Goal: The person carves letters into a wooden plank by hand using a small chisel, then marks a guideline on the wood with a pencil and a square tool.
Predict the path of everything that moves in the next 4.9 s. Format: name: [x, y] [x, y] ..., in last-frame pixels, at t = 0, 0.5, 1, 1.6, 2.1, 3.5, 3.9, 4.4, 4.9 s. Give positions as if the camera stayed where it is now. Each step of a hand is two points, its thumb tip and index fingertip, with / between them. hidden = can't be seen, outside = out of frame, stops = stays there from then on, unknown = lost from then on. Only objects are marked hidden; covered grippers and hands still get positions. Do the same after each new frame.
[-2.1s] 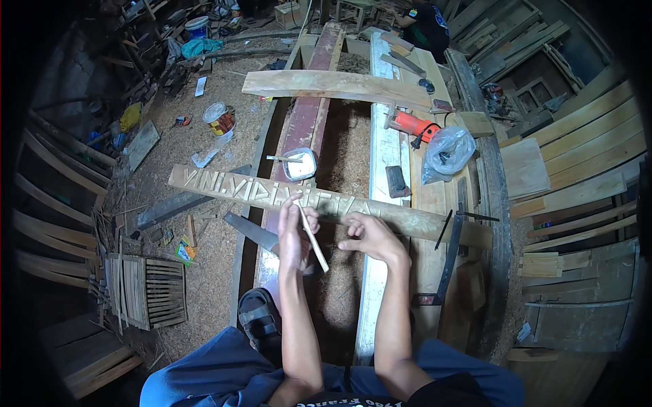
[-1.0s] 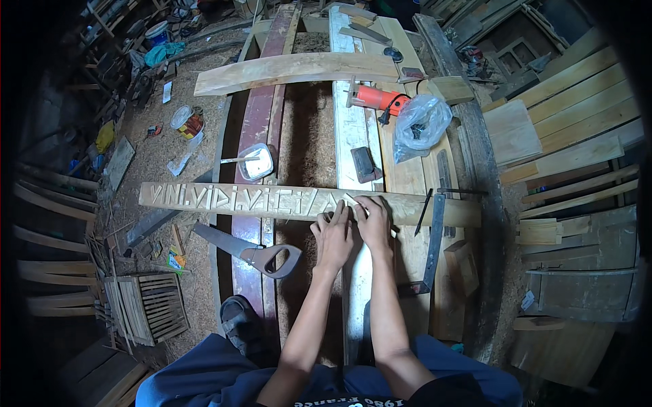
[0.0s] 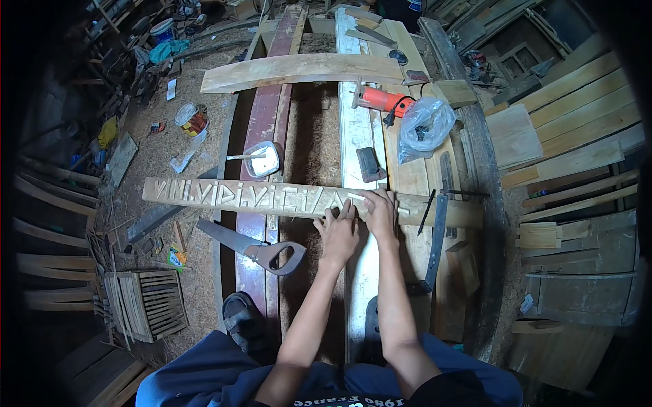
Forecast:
thin pale wooden strip: [371, 202] [358, 197] stops

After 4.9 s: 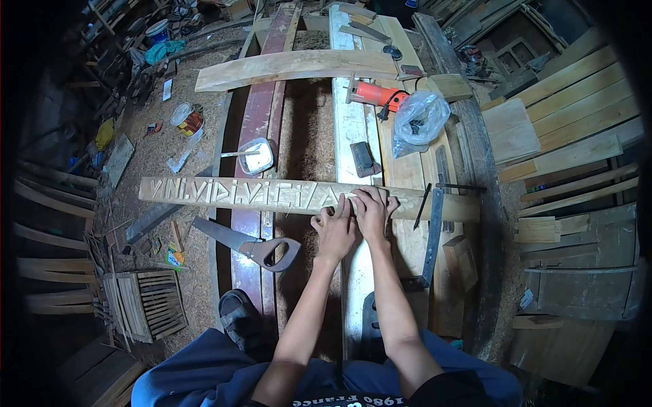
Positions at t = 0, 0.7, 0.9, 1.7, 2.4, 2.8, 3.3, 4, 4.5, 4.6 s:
thin pale wooden strip: [351, 195] [349, 195] [349, 195] [348, 195] [348, 195] [349, 196] [347, 196] [369, 200] stops
black pencil: [422, 207] [422, 207] [422, 207] [422, 207] [422, 207] [422, 207] [422, 207] [422, 207] [414, 198] [414, 194]
left hand: [352, 220]/[346, 198] [349, 221]/[346, 200] [348, 221]/[346, 200] [347, 221]/[346, 201] [346, 221]/[345, 202] [347, 221]/[346, 201] [344, 221]/[343, 203] [379, 225]/[384, 210] [384, 229]/[389, 216] [375, 226]/[379, 212]
right hand: [357, 195]/[355, 191] [353, 198]/[351, 192] [353, 198]/[350, 191] [354, 198]/[350, 191] [353, 198]/[350, 191] [352, 198]/[350, 190] [351, 197]/[351, 190] [402, 205]/[409, 197] [406, 212]/[419, 198] [404, 207]/[411, 195]

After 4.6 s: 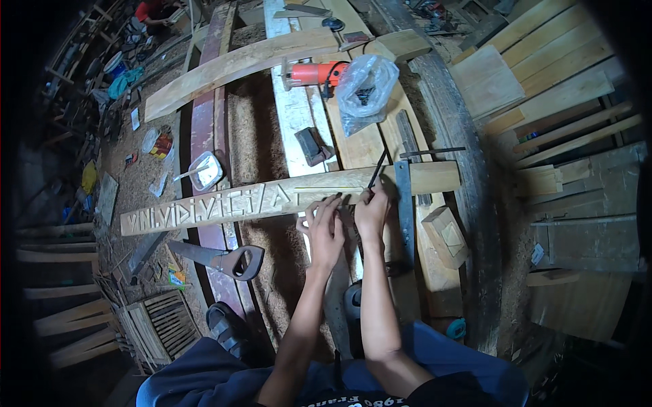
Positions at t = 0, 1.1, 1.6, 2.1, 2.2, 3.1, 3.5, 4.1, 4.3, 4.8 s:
thin pale wooden strip: [329, 188] [309, 189] [310, 189] [312, 191] [312, 190] [312, 191] [311, 190] [320, 187] [328, 189] [322, 190]
black pencil: [376, 172] [322, 182] [326, 181] [324, 183] [325, 182] [323, 183] [323, 182] [332, 205] [334, 203] [397, 200]
left hand: [337, 215]/[338, 199] [299, 195]/[300, 182] [299, 195]/[301, 184] [301, 195]/[302, 185] [301, 195]/[302, 185] [302, 195]/[302, 185] [301, 195]/[300, 185] [302, 193]/[299, 184] [300, 191]/[295, 180] [355, 198]/[357, 185]
right hand: [368, 188]/[374, 174] [309, 183]/[311, 181] [311, 184]/[314, 182] [312, 186]/[314, 182] [311, 185]/[313, 182] [309, 185]/[311, 181] [310, 184]/[312, 180] [323, 193]/[323, 184] [324, 194]/[329, 186] [384, 190]/[392, 186]

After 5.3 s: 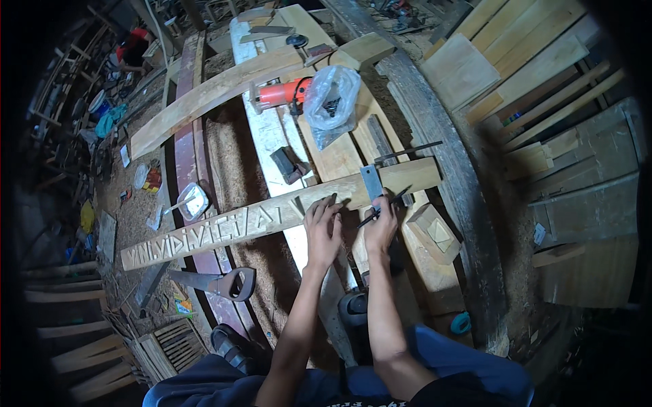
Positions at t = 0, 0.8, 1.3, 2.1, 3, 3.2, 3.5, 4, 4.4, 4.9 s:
thin pale wooden strip: [303, 210] [329, 223] [324, 224] hidden hidden hidden [301, 204] [311, 205] stops
black pencil: [384, 208] [356, 196] [347, 197] [285, 225] [297, 218] [305, 214] [323, 203] [328, 208] stops
metal try square: [382, 216] [349, 197] [340, 197] [279, 246] [289, 246] [292, 242] [284, 231] [298, 234] stops
left hand: [338, 215]/[339, 204] [317, 219]/[315, 196] [305, 217]/[305, 198] [269, 216]/[270, 222] [286, 227]/[291, 240] [295, 231]/[296, 245] [284, 216]/[283, 233] [296, 218]/[281, 204] [301, 219]/[296, 206] [299, 219]/[290, 204]
right hand: [372, 209]/[376, 201] [343, 193]/[349, 195] [332, 194]/[340, 193] [273, 229]/[281, 226] [284, 213]/[294, 216] [290, 208]/[301, 214] [311, 203]/[313, 199] [323, 212]/[316, 204] [326, 211]/[322, 206] [325, 211]/[315, 202]

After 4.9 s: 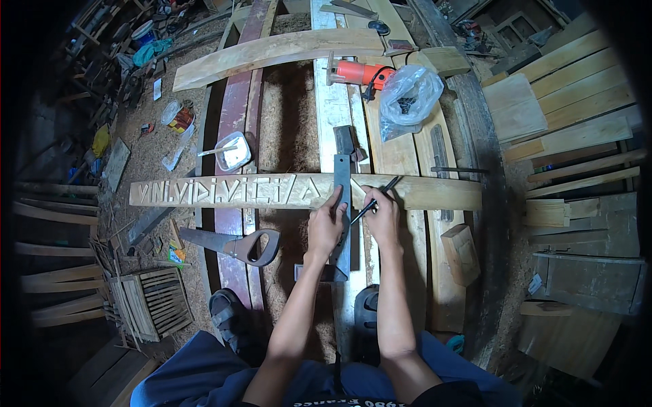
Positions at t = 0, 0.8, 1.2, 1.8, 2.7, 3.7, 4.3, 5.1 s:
right hand: [370, 202]/[364, 190] [368, 200]/[364, 192] [369, 201]/[364, 193] [367, 200]/[360, 184] [364, 201]/[359, 187] [371, 180]/[373, 170] [355, 187]/[358, 184] [354, 188]/[356, 185]

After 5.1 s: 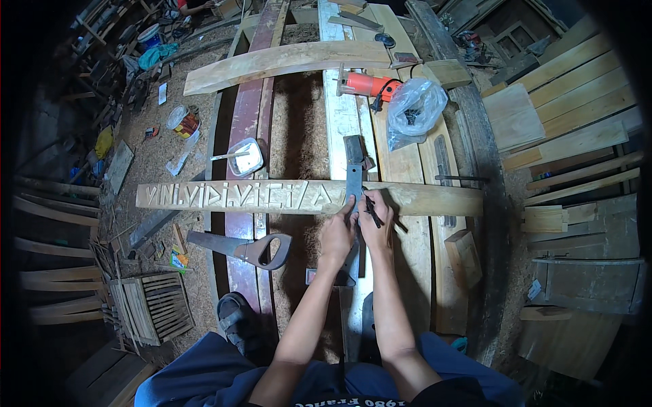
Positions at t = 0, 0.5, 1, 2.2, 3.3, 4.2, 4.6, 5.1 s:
black pencil: [372, 212] [373, 213] [375, 210] [374, 208] [382, 216] [389, 206] [398, 205] [423, 199]
metal try square: [351, 224] [352, 224] [353, 224] [354, 222] [354, 222] [348, 223] [384, 199] [427, 204]
left hand: [356, 214]/[352, 196] [356, 213]/[353, 195] [355, 212]/[352, 197] [357, 212]/[352, 196] [356, 212]/[351, 195] [349, 210]/[342, 192] [384, 203]/[382, 173] [376, 203]/[363, 187]
right hand: [364, 194]/[367, 192] [364, 199]/[367, 199] [366, 194]/[368, 192] [367, 194]/[368, 193] [367, 198]/[370, 199] [377, 188]/[375, 185] [392, 185]/[387, 186] [420, 179]/[417, 180]

